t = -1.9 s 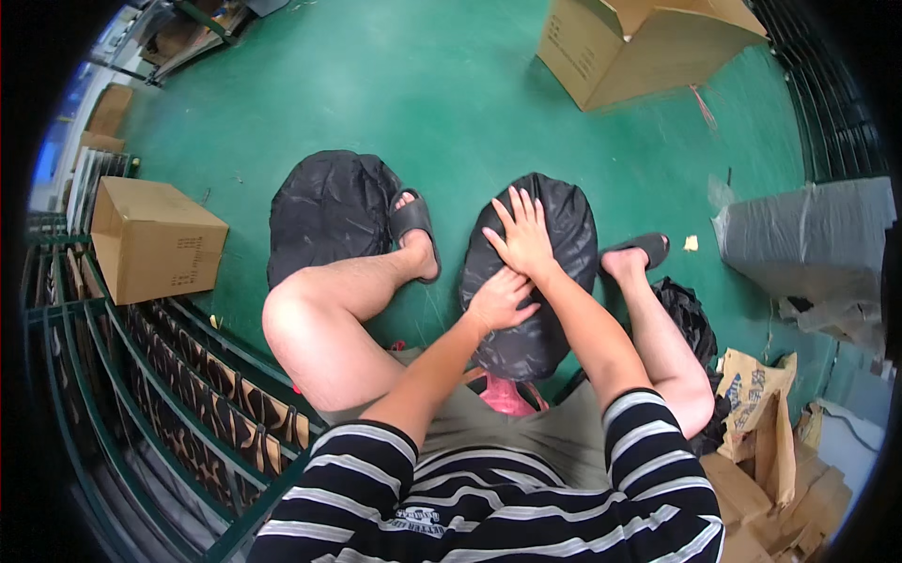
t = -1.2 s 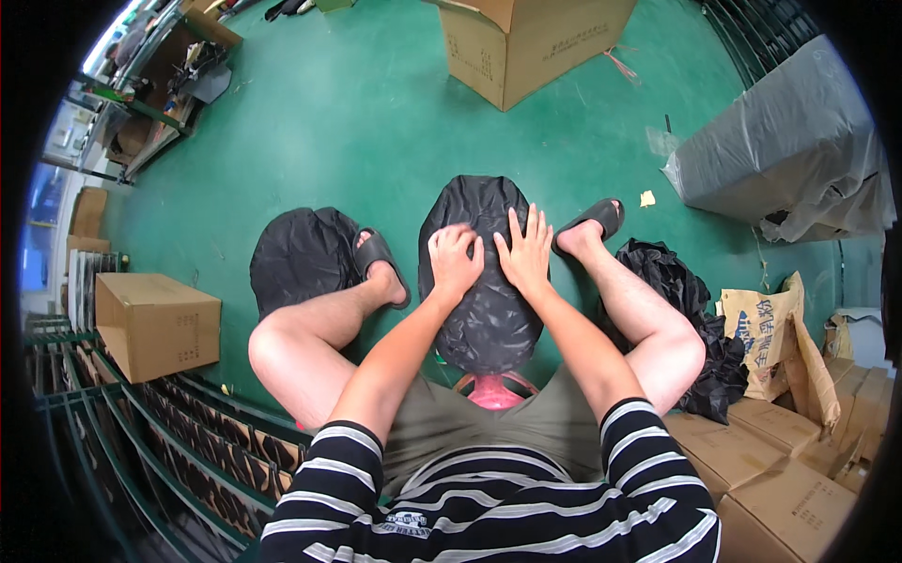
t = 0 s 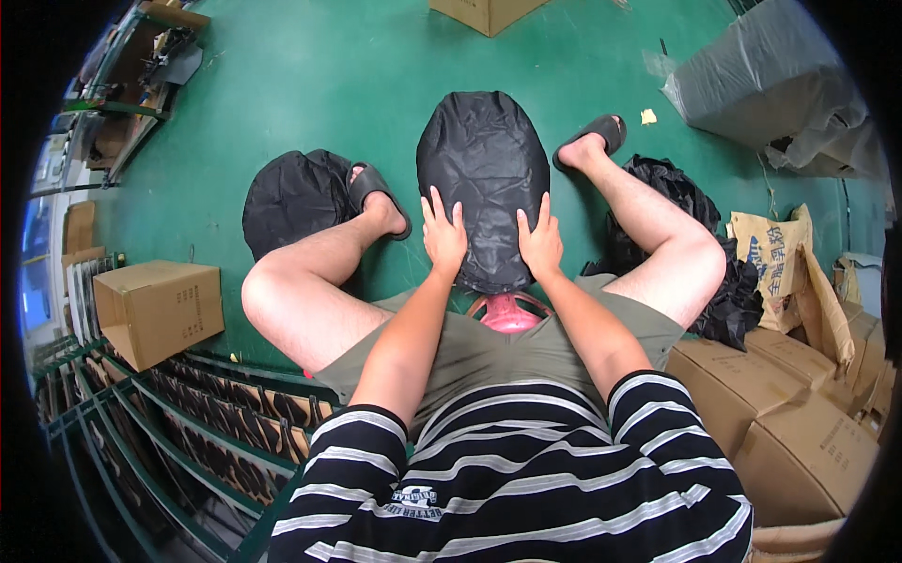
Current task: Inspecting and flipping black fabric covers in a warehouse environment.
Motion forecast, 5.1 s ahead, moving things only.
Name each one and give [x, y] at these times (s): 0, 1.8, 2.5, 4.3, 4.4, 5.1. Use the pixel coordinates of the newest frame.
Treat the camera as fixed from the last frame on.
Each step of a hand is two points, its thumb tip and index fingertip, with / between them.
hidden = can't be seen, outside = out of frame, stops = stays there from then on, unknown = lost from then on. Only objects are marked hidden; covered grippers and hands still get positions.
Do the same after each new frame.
black fabric cover: hidden hidden [646, 287] [469, 51] [479, 52] [514, 13]
left hand: [460, 208]/[432, 190] [460, 235]/[467, 202] [460, 273]/[473, 219] [427, 12]/outside [429, 11]/[401, 11] [444, 5]/[464, 17]
right hand: [520, 217]/[549, 195] [392, 340]/[376, 279] [611, 283]/[624, 273] [520, 7]/[485, 16] [525, 7]/[489, 14] outside

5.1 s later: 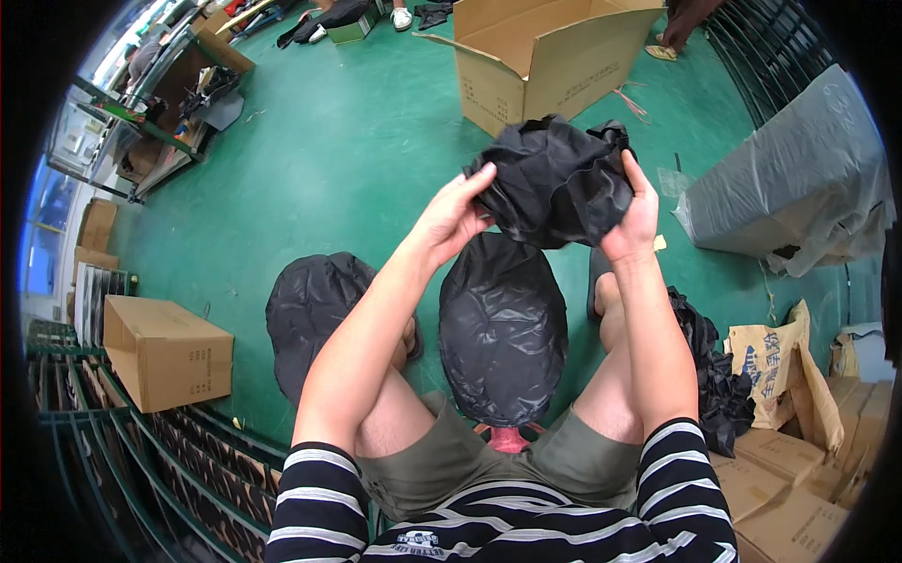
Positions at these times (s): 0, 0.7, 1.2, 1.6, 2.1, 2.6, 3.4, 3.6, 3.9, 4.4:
black fabric cover: [554, 180] [515, 189] [530, 176] [528, 177] [554, 198] [556, 193] [538, 195] stops
left hand: [490, 163]/[505, 172] [491, 170]/[499, 170] [461, 166]/[486, 164] [468, 160]/[498, 154] [514, 193]/[508, 166] [511, 191]/[508, 199] [503, 180]/[503, 183] [504, 179]/[507, 176] [503, 180]/[508, 174] [517, 198]/[506, 200]
right hand: [628, 157]/[601, 142] [516, 203]/[503, 226] [559, 177]/[540, 167] [594, 167]/[569, 154] [565, 177]/[560, 176] [592, 165]/[568, 159] [554, 185]/[537, 172] [566, 173]/[539, 168] [569, 170]/[539, 164] [612, 167]/[559, 154]

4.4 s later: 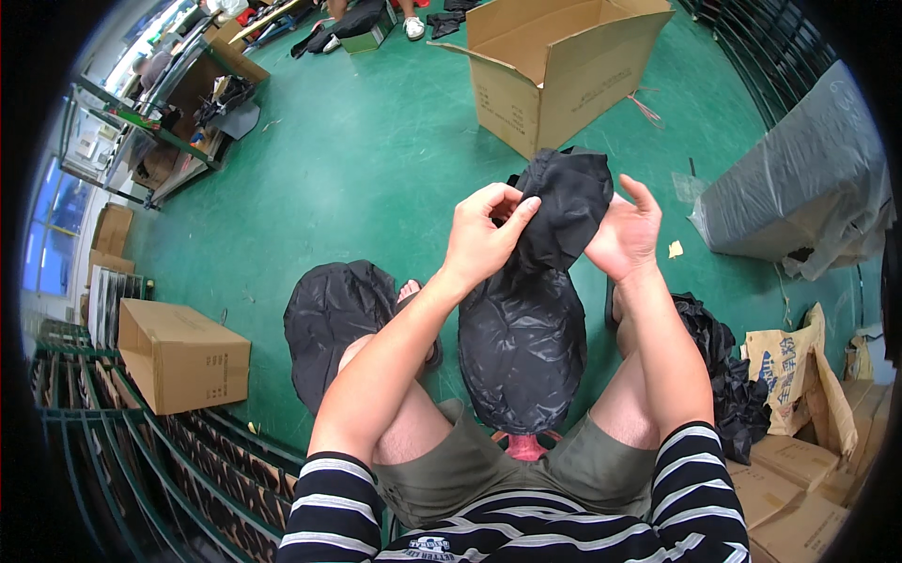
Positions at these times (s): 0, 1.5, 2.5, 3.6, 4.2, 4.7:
black fabric cover: [561, 205] [565, 199] [532, 218] [554, 233] [520, 212] [482, 210]
left hand: [535, 205]/[524, 207] [328, 451]/[525, 529] [540, 242]/[541, 205] [539, 223]/[560, 208] [481, 184]/[538, 176] [403, 152]/[443, 126]
right hand: [628, 173]/[576, 161] [638, 162]/[571, 153] [519, 246]/[517, 219] [590, 176]/[590, 213] [510, 242]/[546, 211] [472, 331]/[492, 331]

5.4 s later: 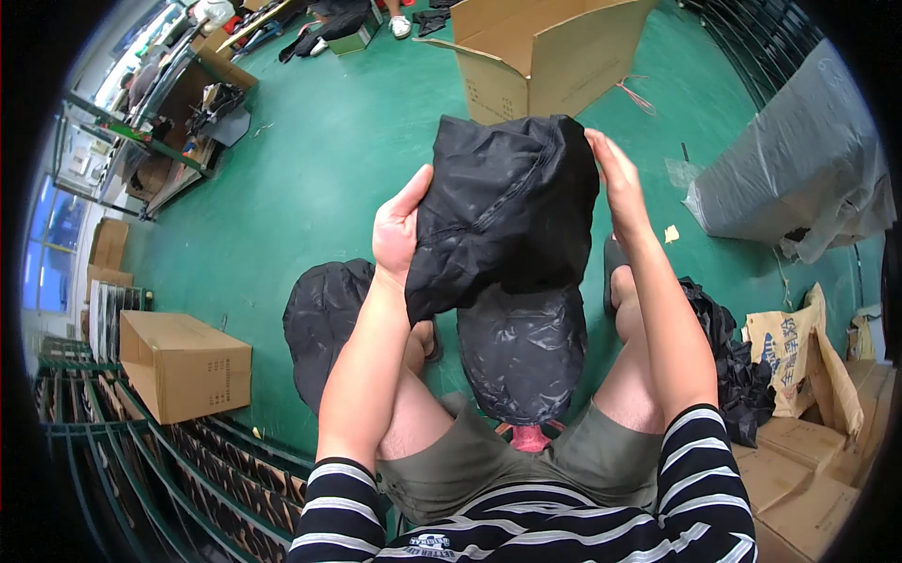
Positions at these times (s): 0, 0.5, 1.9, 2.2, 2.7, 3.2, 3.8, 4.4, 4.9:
black fabric cover: [505, 211] [523, 270] [534, 512] [516, 435] [523, 340] [521, 323] stops
left hand: [411, 175]/[460, 161] [432, 186]/[523, 218] [476, 404]/[463, 432] [464, 397]/[454, 400] [471, 264]/[476, 268] [478, 251]/[485, 251] [451, 282]/[446, 289] [454, 316]/[453, 322] [456, 324]/[455, 333]
right hand: [602, 135]/[580, 136] [579, 205]/[558, 185] [628, 467]/[593, 497] [576, 408]/[564, 411] [553, 263]/[550, 267] [556, 244]/[554, 250] [573, 279]/[576, 290] [580, 299]/[580, 314] [574, 313]/[575, 323]

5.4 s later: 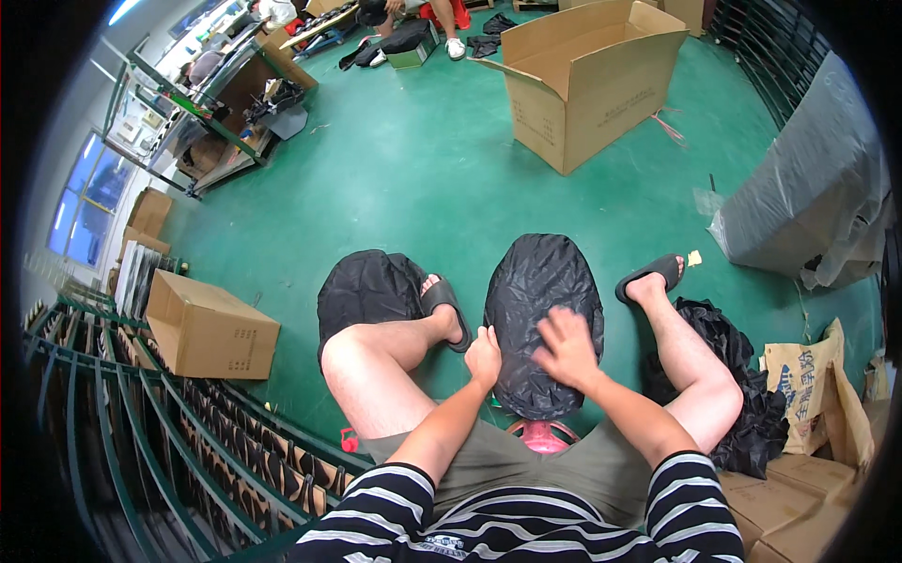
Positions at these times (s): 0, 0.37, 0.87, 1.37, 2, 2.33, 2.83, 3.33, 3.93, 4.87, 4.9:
left hand: [493, 329]/[487, 338] [500, 329]/[484, 319] [534, 363]/[534, 332] [509, 411]/[531, 367] [519, 406]/[532, 373] [536, 295]/[512, 264] [507, 265]/[504, 259] [548, 254]/[539, 243] [589, 283]/[587, 260] [568, 399]/[564, 360] [569, 403]/[565, 363]
right hand: [545, 361]/[551, 329] [543, 419]/[529, 375] [550, 421]/[531, 377] [554, 415]/[529, 385] [561, 411]/[538, 386] [561, 405]/[540, 384] [560, 420]/[535, 397] [558, 414]/[533, 400] [553, 414]/[532, 400] [569, 331]/[589, 309] [568, 335]/[590, 312]

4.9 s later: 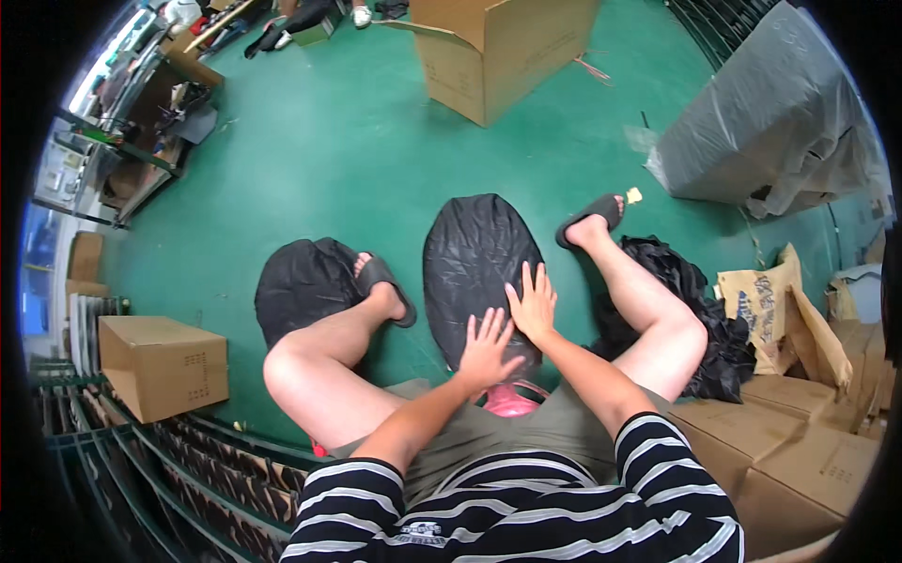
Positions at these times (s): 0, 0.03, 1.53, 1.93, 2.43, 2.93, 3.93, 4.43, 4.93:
black fabric cover: [483, 281] [483, 281] [483, 281] [471, 290] [502, 284] [480, 282] [459, 275] [474, 274] [472, 274]
stack of black fabric covers: hidden hidden hidden [472, 298] [494, 290] [477, 290] [470, 286] [480, 287] [478, 288]
left hand: [517, 358]/[504, 320] [519, 362]/[505, 322] [476, 395]/[488, 348] [474, 363]/[479, 338] [482, 390]/[482, 350] [495, 397]/[489, 343] [482, 352]/[485, 337] [484, 357]/[486, 344] [476, 359]/[476, 347]
right hand: [502, 291]/[518, 264] [502, 294]/[520, 266] [514, 321]/[534, 318] [508, 307]/[506, 321] [502, 321]/[501, 329] [504, 332]/[518, 337] [492, 342]/[490, 303] [505, 350]/[505, 339] [506, 351]/[506, 338]

